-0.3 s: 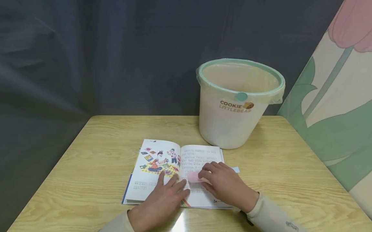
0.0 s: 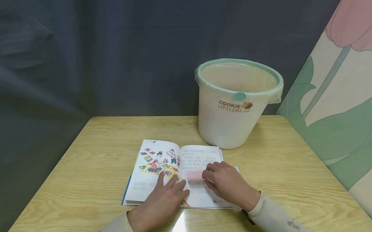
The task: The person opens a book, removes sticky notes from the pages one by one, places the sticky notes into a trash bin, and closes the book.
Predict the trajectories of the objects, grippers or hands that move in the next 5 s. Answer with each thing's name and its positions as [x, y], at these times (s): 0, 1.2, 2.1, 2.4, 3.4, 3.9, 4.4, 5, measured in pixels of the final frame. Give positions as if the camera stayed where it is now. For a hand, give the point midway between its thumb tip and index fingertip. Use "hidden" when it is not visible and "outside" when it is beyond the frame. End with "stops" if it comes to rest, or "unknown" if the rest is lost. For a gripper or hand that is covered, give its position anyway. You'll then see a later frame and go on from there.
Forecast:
pink square sticky note: [196, 176] [200, 173] [206, 165] [208, 162] [213, 136] [234, 114] [250, 95] [257, 91]
right hand: [209, 181] [215, 176] [222, 169] [224, 165] [234, 139] [255, 121] [271, 100] [275, 95]

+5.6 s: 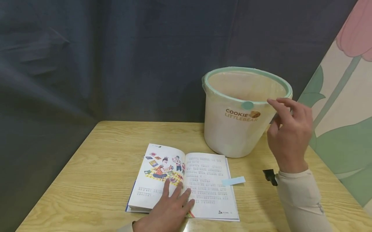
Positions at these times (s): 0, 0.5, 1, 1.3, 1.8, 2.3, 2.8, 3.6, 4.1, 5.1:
light blue sticky strip: [234, 181] [234, 181] [234, 181] [234, 181] [232, 182] [228, 183] [225, 182] hidden hidden [216, 184]
right hand: [280, 106] [265, 130] [245, 167] [242, 175] [244, 183] [237, 187] [231, 190] [227, 195] [223, 197] [227, 188]

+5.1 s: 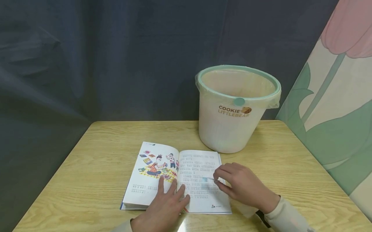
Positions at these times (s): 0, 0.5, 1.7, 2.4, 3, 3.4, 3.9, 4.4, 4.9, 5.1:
light blue sticky strip: [209, 179] [214, 168] [225, 131] [255, 105] [257, 99] [255, 99] [255, 95] [250, 94] [245, 93] hidden
right hand: [220, 183] [225, 169] [242, 136] [270, 114] [272, 105] [268, 102] [263, 103] [264, 102] [258, 98] [257, 101]

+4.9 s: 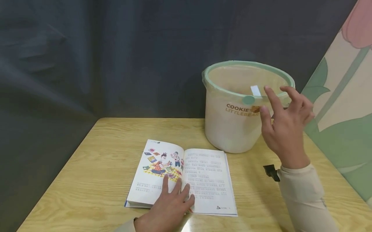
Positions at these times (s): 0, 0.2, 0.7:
right hand: [270, 97] [268, 100] [257, 119]

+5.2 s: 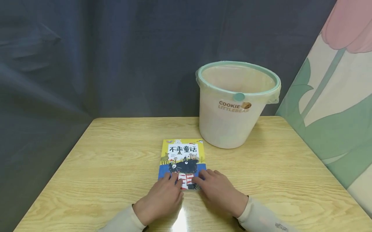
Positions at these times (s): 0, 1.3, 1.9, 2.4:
illustrated children's book: [183, 162] [176, 142] [175, 137] [175, 134]
left hand: [186, 186] [181, 160] [179, 153] [178, 150]
right hand: [201, 184] [186, 163] [184, 156] [183, 153]

